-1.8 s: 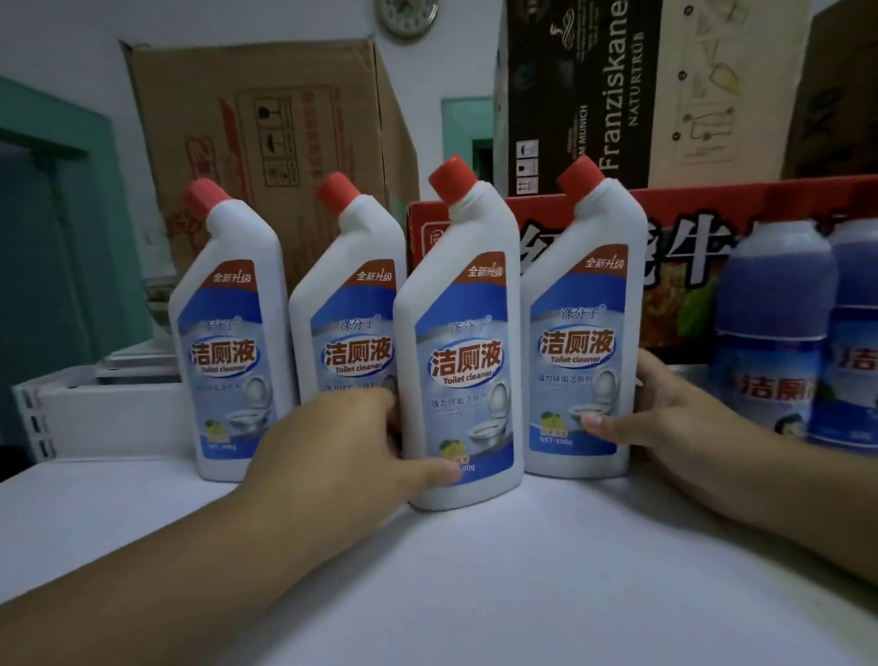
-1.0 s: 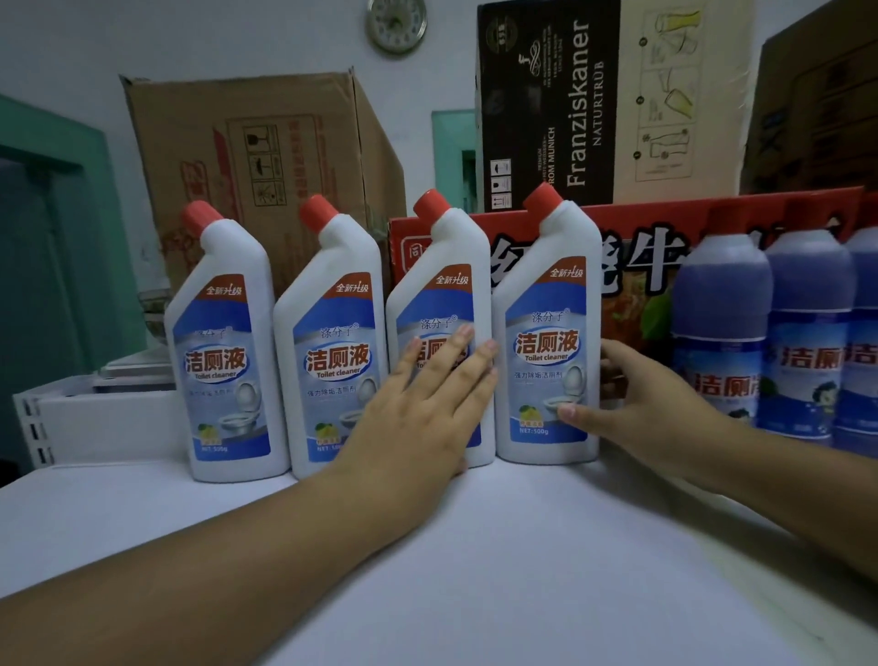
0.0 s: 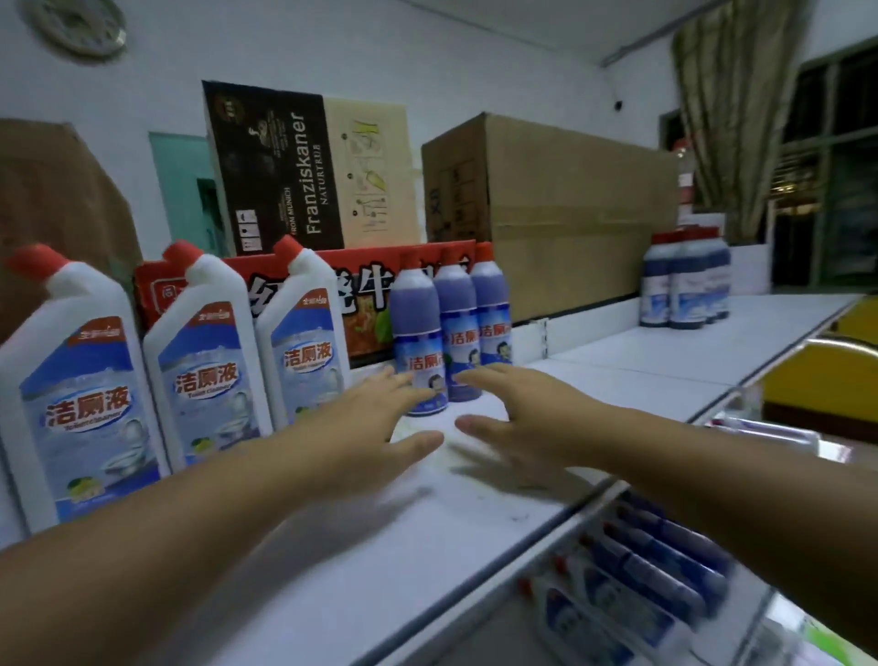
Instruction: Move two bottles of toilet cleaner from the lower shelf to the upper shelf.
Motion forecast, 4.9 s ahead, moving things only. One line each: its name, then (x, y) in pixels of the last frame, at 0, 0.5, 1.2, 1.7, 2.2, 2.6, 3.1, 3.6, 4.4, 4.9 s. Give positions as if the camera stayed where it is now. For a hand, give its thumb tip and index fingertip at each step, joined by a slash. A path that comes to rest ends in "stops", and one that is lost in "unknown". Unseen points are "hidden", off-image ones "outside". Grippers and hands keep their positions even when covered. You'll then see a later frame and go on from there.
white angled-neck toilet cleaner bottle: hidden (765, 441) (765, 441) (765, 441) (765, 441) (765, 441) (765, 441) (765, 441) (765, 438) (787, 431)
left hand: (451, 428)/(451, 371) outside/(842, 539) outside/(769, 640) outside outside outside/(875, 494) (835, 467)/(801, 467) (784, 451)/(761, 454) (790, 430)/(751, 445) (814, 435)/(787, 436)
right hand: (449, 418)/(443, 368) outside/(850, 526) outside outside outside outside outside (815, 436)/(809, 440) (783, 431)/(787, 431) (808, 429)/(791, 430)

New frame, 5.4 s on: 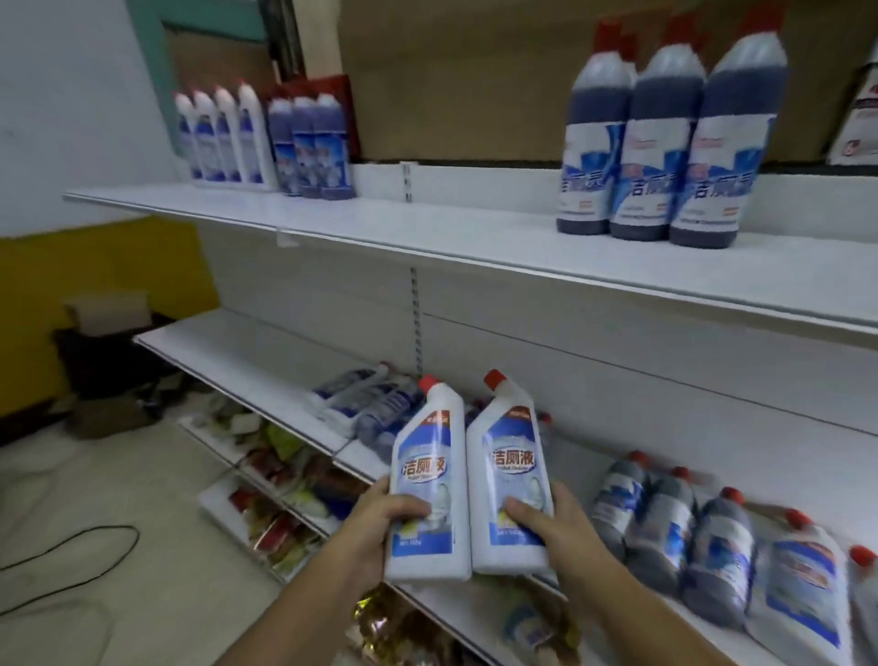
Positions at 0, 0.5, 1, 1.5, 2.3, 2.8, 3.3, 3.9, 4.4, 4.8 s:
white angled-neck toilet cleaner bottle: (427, 483) (153, 402) (18, 312) outside (122, 130) (177, 146) (188, 147) (186, 146) (99, 139) hidden
white angled-neck toilet cleaner bottle: (509, 478) (258, 390) (112, 307) (41, 199) (144, 109) (140, 132) (148, 135) (139, 134) (105, 138) hidden
left hand: (440, 522)/(434, 487) (147, 418)/(165, 403) (25, 317)/(27, 315) outside (120, 145)/(132, 133) (174, 158)/(183, 143) (190, 180)/(187, 150) (180, 180)/(191, 150) (83, 190)/(105, 193) (149, 336)/(178, 343)
right hand: (492, 505)/(509, 487) (241, 425)/(269, 391) (92, 323)/(122, 309) (33, 212)/(65, 204) (152, 117)/(169, 107) (173, 155)/(186, 144) (192, 179)/(193, 147) (200, 185)/(181, 151) (163, 179)/(177, 170) (116, 378)/(133, 392)

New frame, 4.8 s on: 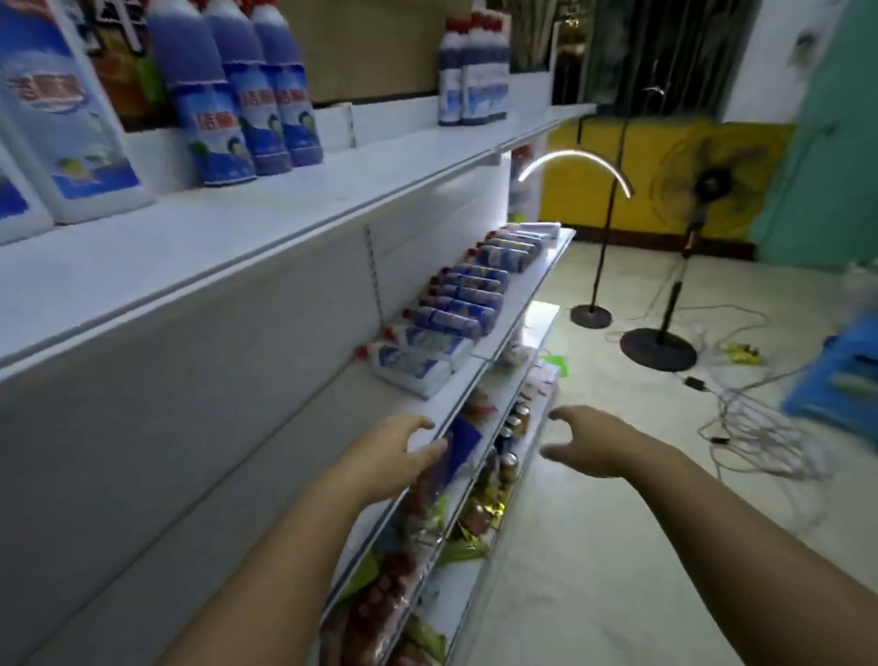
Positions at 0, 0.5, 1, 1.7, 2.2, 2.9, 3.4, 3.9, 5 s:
dark blue cleaner bottle with white label: (499, 258) (499, 258) (499, 258) (499, 258) (499, 258) (499, 258) (499, 260) (497, 260) (575, 197)
dark blue cleaner bottle with white label: (513, 244) (513, 244) (513, 244) (513, 244) (513, 244) (513, 244) (515, 245) (515, 246) (591, 170)
left hand: (446, 440)/(436, 424) (650, 410)/(625, 389) (638, 336)/(617, 333) (618, 275)/(600, 276) (588, 237)/(575, 238) (532, 235)/(526, 238) (519, 250)/(510, 263) (519, 241)/(505, 263) (604, 179)/(592, 176)
right hand: (537, 445)/(547, 417) (760, 455)/(761, 443) (702, 353)/(705, 349) (657, 274)/(652, 275) (626, 237)/(626, 238) (544, 227)/(536, 230) (529, 235)/(528, 237) (522, 234)/(525, 241) (646, 166)/(604, 173)

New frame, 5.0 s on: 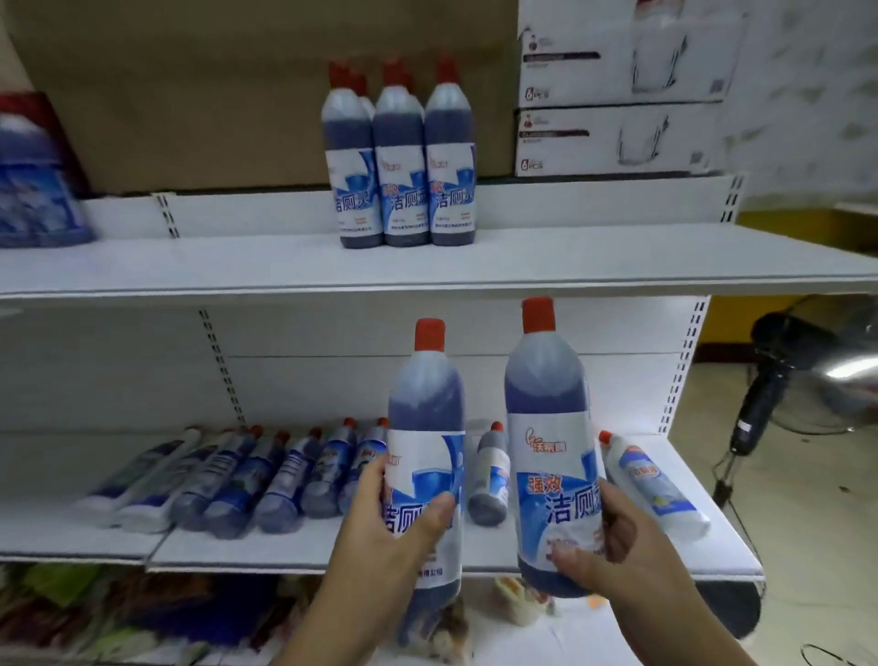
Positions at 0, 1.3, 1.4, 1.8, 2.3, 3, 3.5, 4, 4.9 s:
dark blue cleaner bottle with white label: (425, 474) (342, 171) (340, 168) (333, 153) stops
dark blue cleaner bottle with white label: (554, 450) (414, 178) (408, 174) (402, 163) stops
dark blue cleaner bottle with white label: (490, 475) (490, 475) (490, 475) (490, 475) (495, 476) (477, 511) (504, 497) (509, 209) (473, 197)
purple cleaner bottle with blue cartoon label: (368, 464) (368, 464) (368, 464) (368, 464) (372, 455) (422, 495) (428, 504) (360, 202) (146, 155)
left hand: (446, 495)/(417, 459) (360, 235)/(343, 180) (363, 237)/(344, 178) (304, 315)/(311, 312) (381, 473)/(359, 458) (443, 519)/(425, 515) (459, 579)/(438, 528) (388, 301)/(377, 231) (197, 253)/(178, 174)
right hand: (549, 598)/(544, 486) (396, 240)/(401, 213) (391, 239)/(398, 216) (454, 293)/(446, 300) (490, 482)/(498, 490) (458, 503)/(471, 514) (516, 527)/(510, 518) (472, 224)/(486, 201) (254, 214)/(288, 154)

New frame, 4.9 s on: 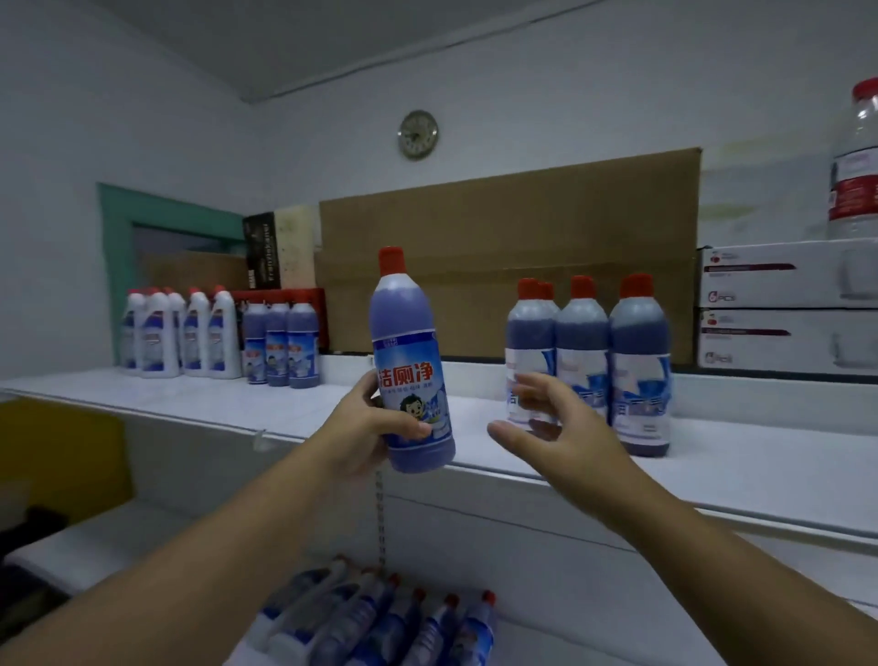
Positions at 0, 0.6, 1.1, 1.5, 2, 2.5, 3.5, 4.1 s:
purple cleaner bottle with blue cartoon label: (410, 364) (147, 370) (183, 356) (203, 330) (247, 342) (255, 343) stops
left hand: (436, 447)/(426, 377) (149, 439)/(170, 382) (182, 400)/(196, 360) (207, 366)/(216, 333) (236, 374)/(244, 339) (239, 375)/(249, 342) (188, 503)/(191, 494) outside
right hand: (486, 422)/(509, 367) (147, 428)/(210, 386) (183, 376)/(216, 346) (209, 369)/(233, 347) (205, 399)/(217, 385) (206, 394)/(219, 384) (218, 418)/(219, 417) (438, 654)/outside

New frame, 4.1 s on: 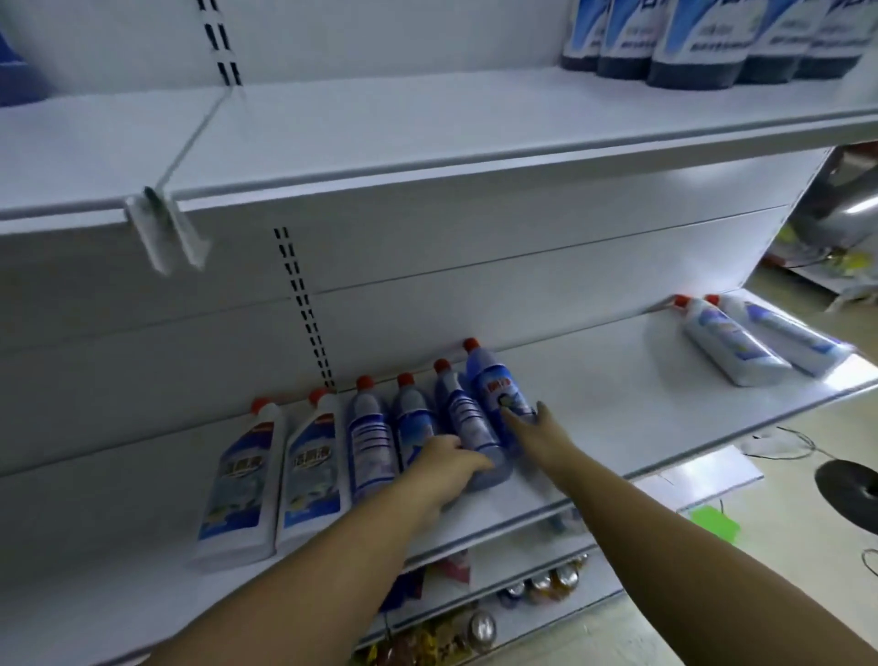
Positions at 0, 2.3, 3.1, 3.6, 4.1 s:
purple cleaner bottle with blue cartoon label: (498, 394) hidden outside outside outside
purple cleaner bottle with blue cartoon label: (468, 420) hidden hidden hidden outside

